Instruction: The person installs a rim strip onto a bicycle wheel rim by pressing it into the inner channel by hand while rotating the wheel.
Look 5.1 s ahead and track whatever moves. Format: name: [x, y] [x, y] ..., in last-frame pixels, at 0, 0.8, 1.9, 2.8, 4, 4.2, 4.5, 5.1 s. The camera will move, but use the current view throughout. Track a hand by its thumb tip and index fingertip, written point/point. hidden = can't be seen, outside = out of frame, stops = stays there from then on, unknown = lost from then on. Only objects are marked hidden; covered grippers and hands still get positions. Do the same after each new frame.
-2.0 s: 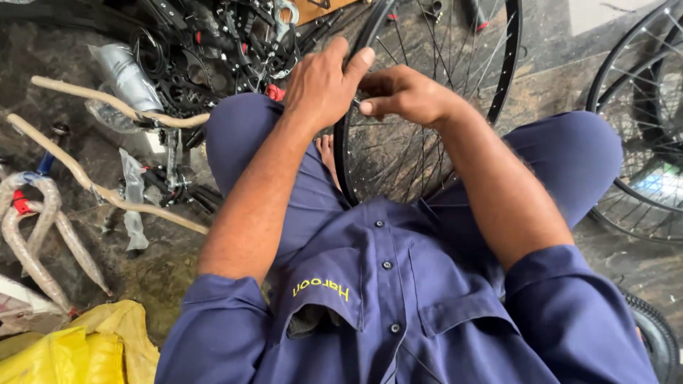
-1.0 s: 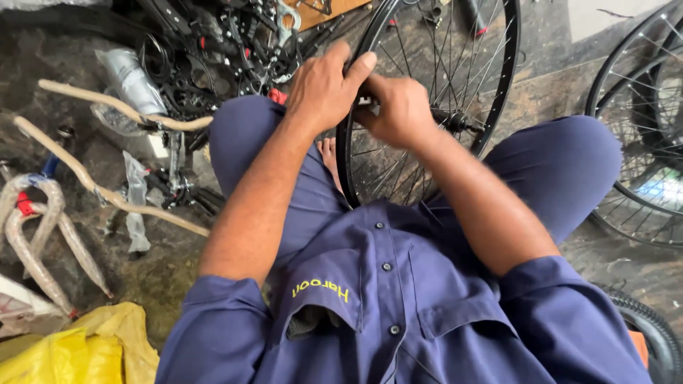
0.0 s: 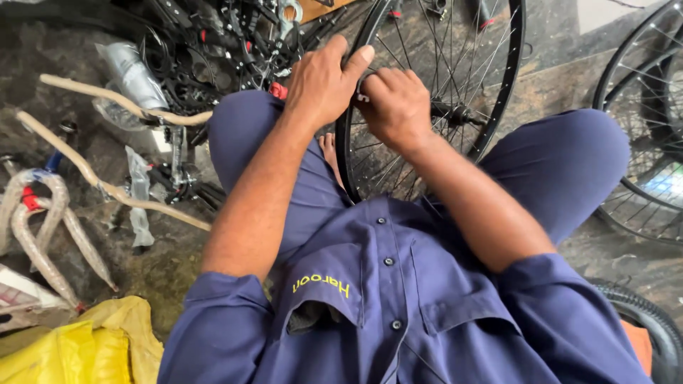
black spoked bicycle wheel: [431, 80] [430, 79] [430, 82] [411, 86] [420, 86] stops
round silver spoke wrench: [364, 97] [376, 95] [366, 95] [364, 123] [348, 126] [355, 127] stops
left hand: [368, 48]/[341, 61] [369, 47]/[344, 58] [371, 45]/[345, 60] [359, 35]/[342, 16] [366, 29]/[347, 20] [365, 31]/[347, 19] stops
right hand: [361, 99]/[368, 90] [364, 102]/[377, 91] [358, 111]/[363, 77] [360, 135]/[361, 119] [345, 136]/[352, 121] [351, 139]/[357, 123] [347, 145]/[346, 114] [345, 148]/[344, 115]

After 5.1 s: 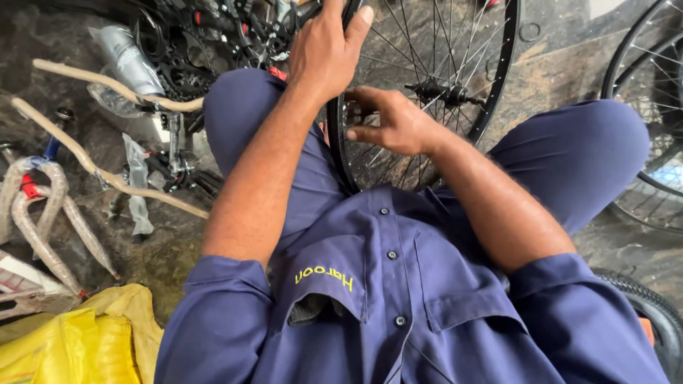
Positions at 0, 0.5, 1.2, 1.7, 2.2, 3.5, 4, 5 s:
round silver spoke wrench: [355, 114] [362, 114] [356, 113] [345, 116] [353, 114] [346, 138] [363, 97] [345, 102]
left hand: [364, 12]/outside [363, 13]/outside [363, 13]/outside [364, 11]/[344, 3] [362, 14]/[344, 3] outside [337, 9]/[320, 51] [351, 25]/[329, 28]
right hand: [347, 133]/[346, 99] [353, 129]/[359, 104] [349, 134]/[352, 103] [345, 121]/[356, 109] [346, 132]/[350, 106] [347, 155]/[347, 144] [352, 113]/[357, 94] [340, 119]/[339, 91]

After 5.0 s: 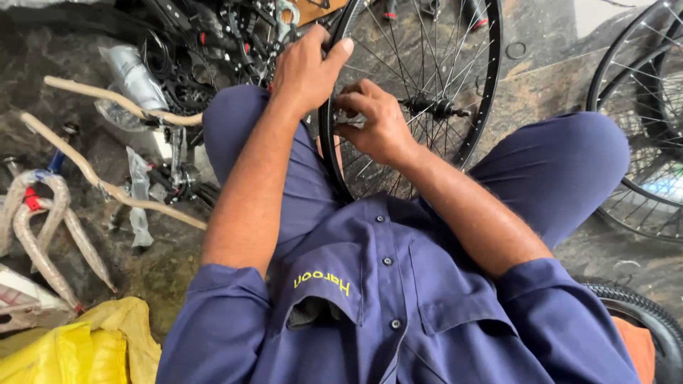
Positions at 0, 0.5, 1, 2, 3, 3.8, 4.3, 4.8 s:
black spoked bicycle wheel: [411, 83] [411, 82] [417, 84] [587, 73] [541, 99] [580, 73] [525, 97] [489, 118]
round silver spoke wrench: [344, 115] [345, 124] [374, 97] [445, 31] hidden hidden [424, 51] [378, 103]
left hand: [348, 43]/[327, 45] [349, 42]/[330, 46] [350, 41]/[334, 40] [437, 75]/[447, 46] [356, 145]/[351, 136] [368, 123]/[358, 111] [487, 82]/[503, 40] [419, 102]/[403, 61]
right hand: [338, 131]/[337, 104] [340, 137]/[337, 115] [343, 124]/[343, 115] [596, 120]/[578, 114] [511, 111]/[520, 105] [543, 93]/[541, 82] [477, 90]/[462, 67] [414, 128]/[403, 130]

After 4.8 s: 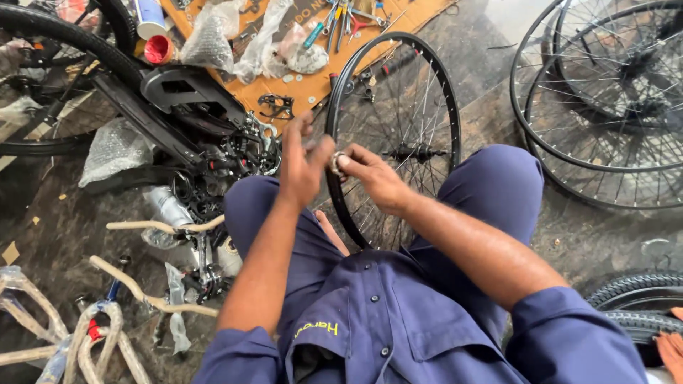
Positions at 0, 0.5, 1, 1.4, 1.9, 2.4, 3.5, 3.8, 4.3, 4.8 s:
black spoked bicycle wheel: [394, 144] [381, 146] [369, 152] [368, 153] [367, 156] [366, 158] [370, 157] [371, 161] [365, 155] [366, 154]
round silver spoke wrench: [339, 163] [357, 156] [344, 190] [337, 197] [341, 192] [341, 193] [337, 202] [337, 212] [335, 205] [333, 202]
left hand: [332, 143]/[316, 121] [324, 129]/[316, 115] [311, 135]/[308, 130] [312, 137]/[306, 131] [314, 139]/[306, 132] [314, 140]/[306, 133] [316, 142]/[306, 138] [320, 138]/[308, 131] [316, 135]/[310, 136] [312, 134]/[306, 136]
right hand: [341, 163]/[337, 167] [354, 157]/[355, 151] [335, 196]/[338, 183] [332, 200]/[329, 188] [330, 200]/[335, 187] [329, 199]/[332, 185] [327, 205]/[323, 187] [327, 209]/[326, 198] [327, 204]/[327, 193] [325, 205]/[322, 189]

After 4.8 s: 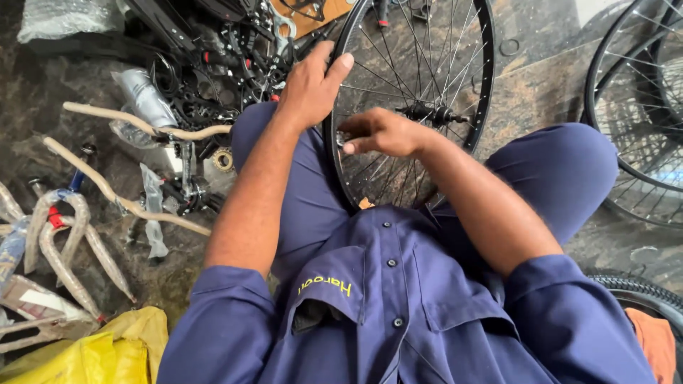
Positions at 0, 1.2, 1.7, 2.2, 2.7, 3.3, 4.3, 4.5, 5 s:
round silver spoke wrench: [343, 138] [342, 144] [344, 142] [354, 145] [345, 121] [343, 132] stops
left hand: [347, 54]/[335, 53] [352, 61]/[338, 51] [353, 58]/[338, 41] [350, 60]/[335, 58] [341, 42]/[332, 68] [350, 56]/[337, 60] [356, 61]/[342, 64] [353, 60]/[338, 64] [354, 60]/[339, 69]
right hand: [345, 152]/[342, 128] [347, 150]/[345, 128] [340, 154]/[343, 134] [357, 148]/[355, 139] [346, 124]/[342, 110] [350, 143]/[346, 124] [350, 152]/[347, 130] [345, 146]/[348, 131] [350, 142]/[343, 123]

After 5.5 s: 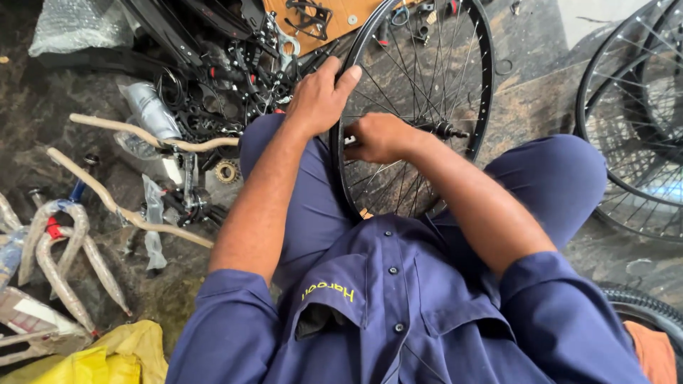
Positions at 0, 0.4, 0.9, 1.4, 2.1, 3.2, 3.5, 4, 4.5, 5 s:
round silver spoke wrench: [350, 140] [351, 148] [350, 136] [374, 122] [350, 121] stops
right hand: [348, 156]/[351, 140] [352, 155]/[351, 143] [344, 148]/[343, 137] [359, 129]/[364, 114] [353, 130]/[341, 111] [349, 132]/[344, 105] [348, 135]/[345, 104] [347, 132]/[351, 110] [349, 135]/[350, 114] [359, 125]/[352, 115]

